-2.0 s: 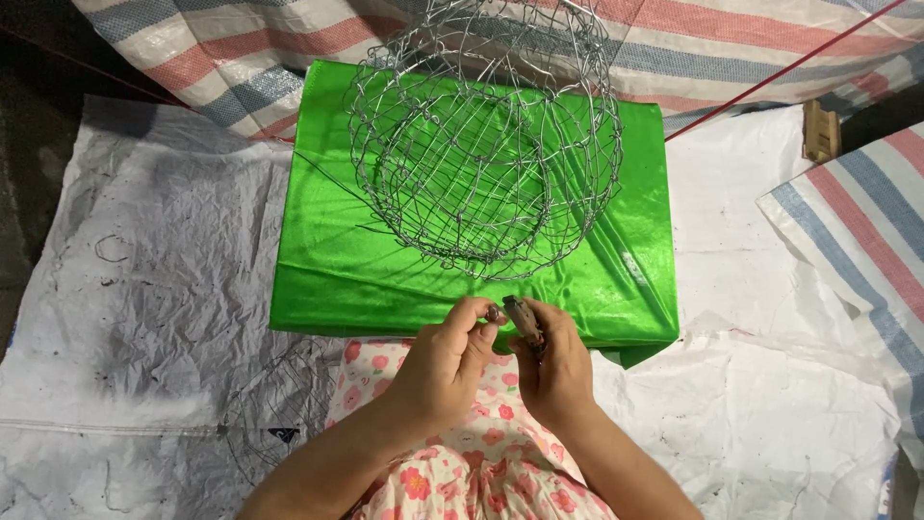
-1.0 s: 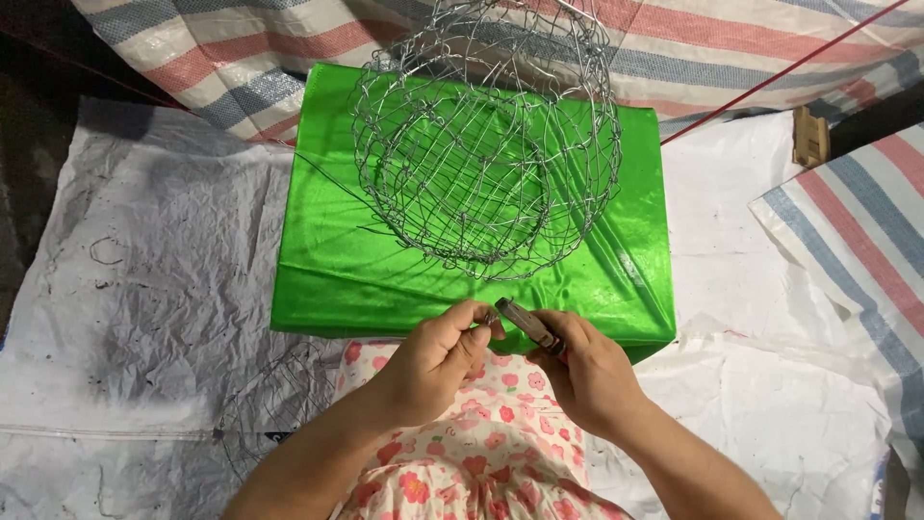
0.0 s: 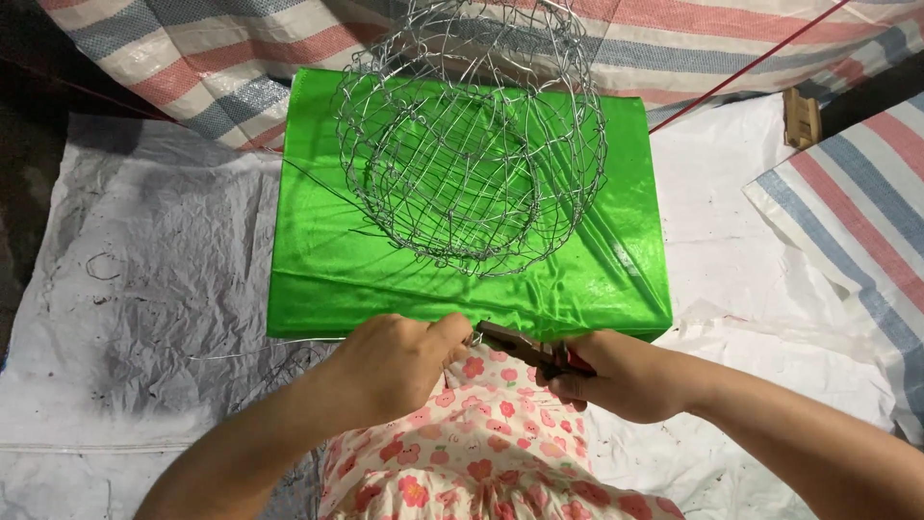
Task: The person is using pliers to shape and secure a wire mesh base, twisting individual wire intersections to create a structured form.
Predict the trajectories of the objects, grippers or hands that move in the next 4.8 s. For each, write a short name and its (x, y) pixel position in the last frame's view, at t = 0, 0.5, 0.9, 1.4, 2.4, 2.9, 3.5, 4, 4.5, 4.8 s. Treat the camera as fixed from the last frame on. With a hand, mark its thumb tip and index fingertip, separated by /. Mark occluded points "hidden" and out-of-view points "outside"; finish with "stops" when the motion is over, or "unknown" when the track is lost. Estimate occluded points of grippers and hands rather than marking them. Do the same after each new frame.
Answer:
pliers with red and black handles: (540, 357) (543, 372) (537, 413) (545, 341) (550, 308) (547, 328) (549, 354) (564, 323) (561, 310) (559, 317)
length of silver wire with looped end: (474, 338) (472, 347) (462, 376) (449, 320) (466, 327) (468, 337) (471, 338) (454, 323) (477, 327) (473, 329)
left hand: (457, 342)/(447, 347) (432, 355)/(447, 361) (451, 376)/(452, 381) (446, 341)/(462, 342) (466, 348)/(482, 367) (473, 362)/(486, 373) (472, 369)/(496, 395) (446, 343)/(481, 375) (475, 354)/(502, 370) (475, 362)/(503, 369)
right hand: (552, 383)/(564, 400) (545, 397)/(547, 401) (554, 454)/(553, 466) (541, 380)/(526, 371) (559, 294)/(552, 253) (563, 321)/(553, 284) (558, 360)/(556, 331) (581, 339)/(562, 296) (585, 317)/(561, 256) (573, 299)/(562, 263)

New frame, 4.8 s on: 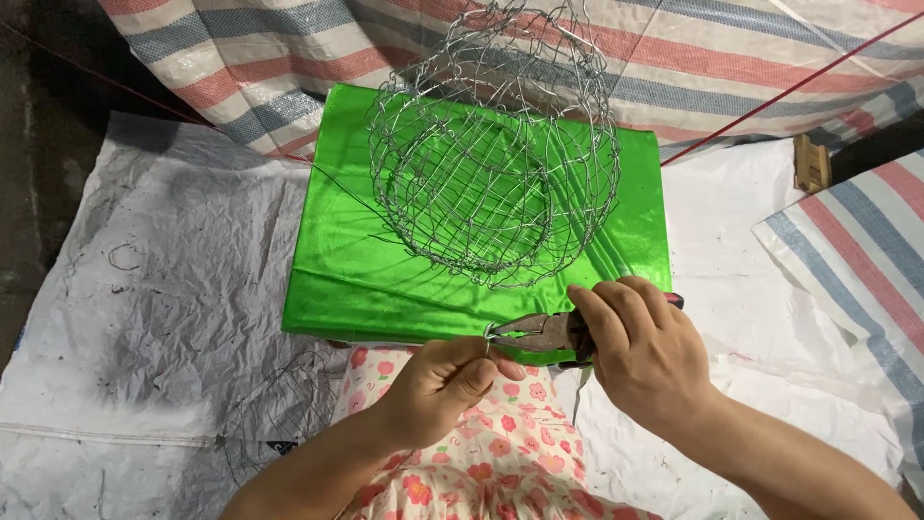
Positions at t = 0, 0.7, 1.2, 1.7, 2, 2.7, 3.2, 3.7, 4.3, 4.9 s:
pliers with red and black handles: (572, 332) (530, 351) (545, 349) (534, 339) (523, 339) (545, 296) (556, 292) (509, 323) (509, 332) (502, 340)
length of silver wire with looped end: (489, 338) (475, 327) (484, 330) (469, 312) (452, 350) (478, 322) (397, 363) (321, 261) (347, 211) (368, 203)
left hand: (491, 368)/(517, 378) (491, 360)/(508, 358) (463, 349)/(503, 364) (458, 330)/(480, 353) (443, 356)/(471, 373) (473, 324)/(473, 317) (456, 430)/(454, 423) (363, 288)/(404, 273) (346, 229)/(419, 232) (364, 212)/(427, 225)
right hand: (585, 317)/(577, 280) (529, 364)/(532, 330) (535, 376)/(523, 348) (532, 365)/(511, 332) (526, 370)/(493, 329) (500, 331)/(502, 306) (526, 308)/(533, 280) (490, 341)/(486, 315) (519, 326)/(494, 288) (494, 344)/(494, 309)

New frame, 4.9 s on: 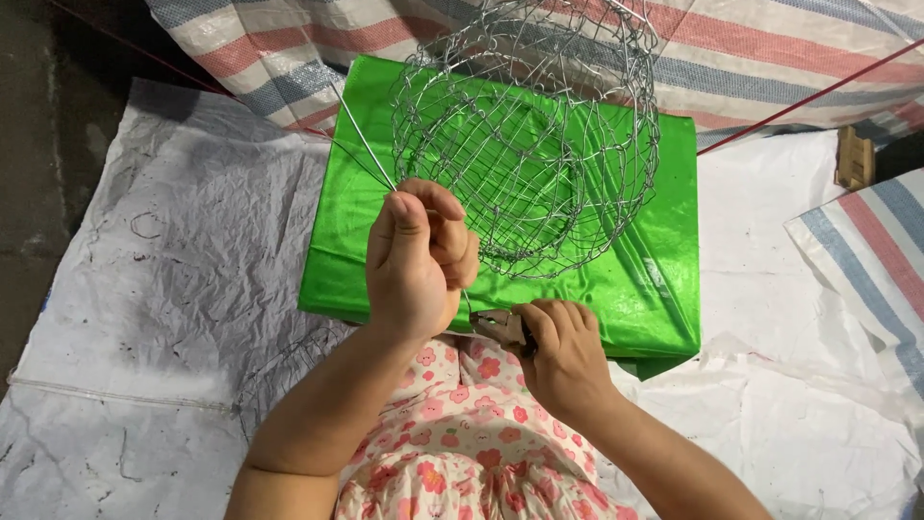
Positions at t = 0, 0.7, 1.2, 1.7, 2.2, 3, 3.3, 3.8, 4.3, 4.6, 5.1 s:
pliers with red and black handles: (520, 331) (511, 327) (531, 332) (513, 342) (516, 340) (512, 366) (508, 328) (539, 300) (552, 326) (561, 325) (578, 298)
length of silver wire with looped end: (390, 185) (386, 156) (352, 169) (329, 235) (339, 301) (331, 328) (333, 286) (481, 271) (489, 305) (491, 324) (496, 299)
left hand: (388, 194)/(452, 210) (389, 175)/(428, 171) (357, 180)/(407, 172) (344, 257)/(412, 275) (384, 309)/(441, 312) (374, 344)/(430, 354) (349, 298)/(411, 262) (479, 326)/(475, 289) (485, 297)/(463, 313) (486, 342)/(490, 349) (493, 314)/(500, 325)
right hand: (510, 335)/(513, 299) (494, 343)/(503, 294) (516, 351)/(520, 312) (501, 377)/(490, 357) (504, 370)/(501, 355) (494, 388)/(498, 383) (495, 358)/(495, 330) (531, 313)/(548, 291) (554, 323)/(554, 297) (563, 320)/(556, 293) (569, 299)/(576, 256)

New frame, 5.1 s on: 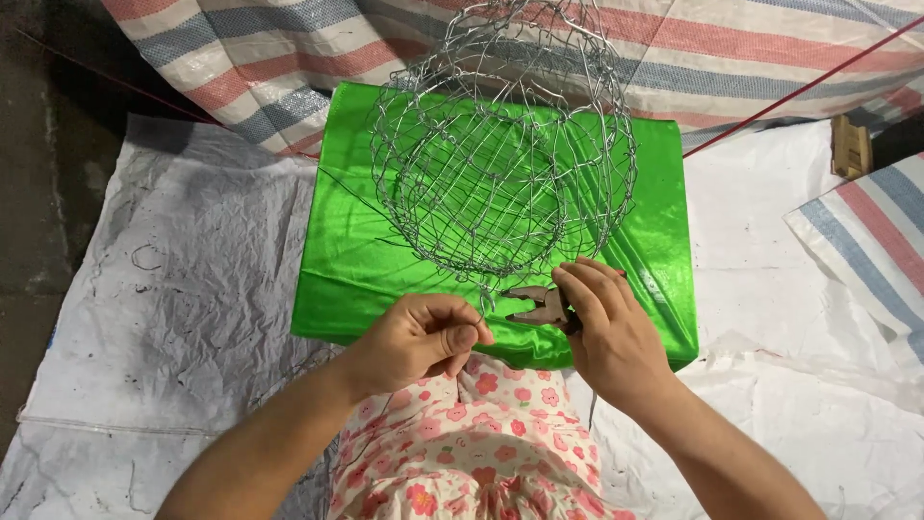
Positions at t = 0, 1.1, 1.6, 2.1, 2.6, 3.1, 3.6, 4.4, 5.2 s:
pliers with red and black handles: (563, 308) (536, 314) (530, 314) (532, 318) (533, 327) (537, 331) (527, 320) (532, 333) (525, 338)
length of silver wire with looped end: (481, 313) (491, 334) (488, 340) (492, 341) (492, 337) (485, 336) (477, 312) stops
left hand: (477, 329)/(486, 339) (489, 348)/(500, 358) (487, 357)/(499, 370) (485, 362)/(499, 377) (490, 361)/(505, 365) (483, 365)/(495, 362) (474, 333)/(477, 312) (467, 312)/(476, 305) (458, 309)/(467, 305)
right hand: (555, 308)/(558, 267) (551, 315)/(539, 280) (552, 311)/(536, 277) (552, 316)/(538, 286) (544, 335)/(544, 306) (566, 339)/(561, 306) (561, 331)/(561, 300) (555, 357)/(552, 333) (557, 371)/(562, 361)

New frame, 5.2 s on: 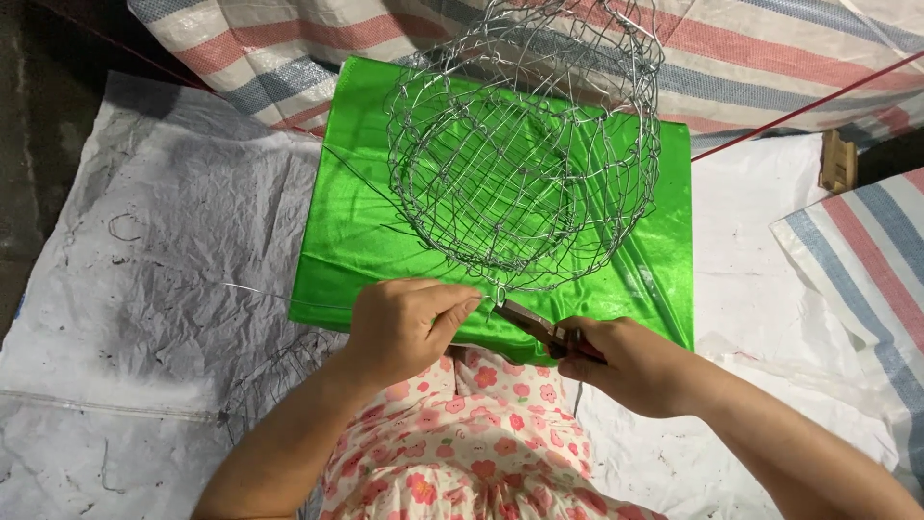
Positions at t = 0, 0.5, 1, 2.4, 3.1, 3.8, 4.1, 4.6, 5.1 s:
pliers with red and black handles: (556, 337) (553, 338) (559, 347) (607, 312) (619, 322) stops
length of silver wire with looped end: (482, 299) (484, 306) (483, 313) (473, 308) (508, 319) (539, 362) (534, 344) (534, 320) (527, 295)
left hand: (470, 300)/(478, 296) (475, 309)/(484, 308) (470, 313)/(482, 309) (458, 312)/(464, 306) (491, 321)/(498, 345) (523, 366)/(534, 380) (524, 359)/(536, 364) (525, 333)/(505, 343) (520, 309)/(512, 311)
right hand: (562, 367)/(565, 357) (558, 368)/(569, 362) (560, 376)/(573, 370) (598, 338)/(601, 305) (556, 344)/(572, 302) (536, 363)/(529, 333) (538, 343)/(520, 332) (540, 321)/(522, 323) (543, 291)/(519, 300)

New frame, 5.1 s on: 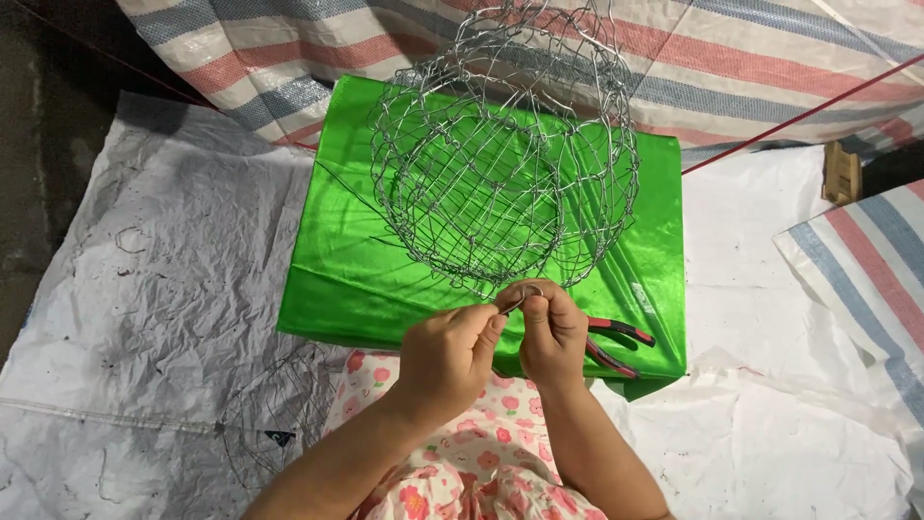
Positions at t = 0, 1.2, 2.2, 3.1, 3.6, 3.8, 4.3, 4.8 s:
length of silver wire with looped end: (513, 303) (496, 303) (526, 345) (532, 369) (538, 379) (535, 369) (541, 345) (525, 326)
left hand: (505, 317)/(498, 319) (485, 315)/(484, 319) (517, 355)/(522, 392) (523, 374)/(540, 379) (530, 384)/(540, 400) (528, 379)/(536, 393) (527, 358)/(533, 355) (509, 342)/(510, 334)
right hand: (528, 299)/(506, 308) (518, 286)/(499, 300) (537, 326)/(515, 344) (553, 373)/(542, 356) (552, 363)/(549, 356) (548, 353)/(553, 349) (568, 301)/(572, 323) (535, 303)/(546, 286)

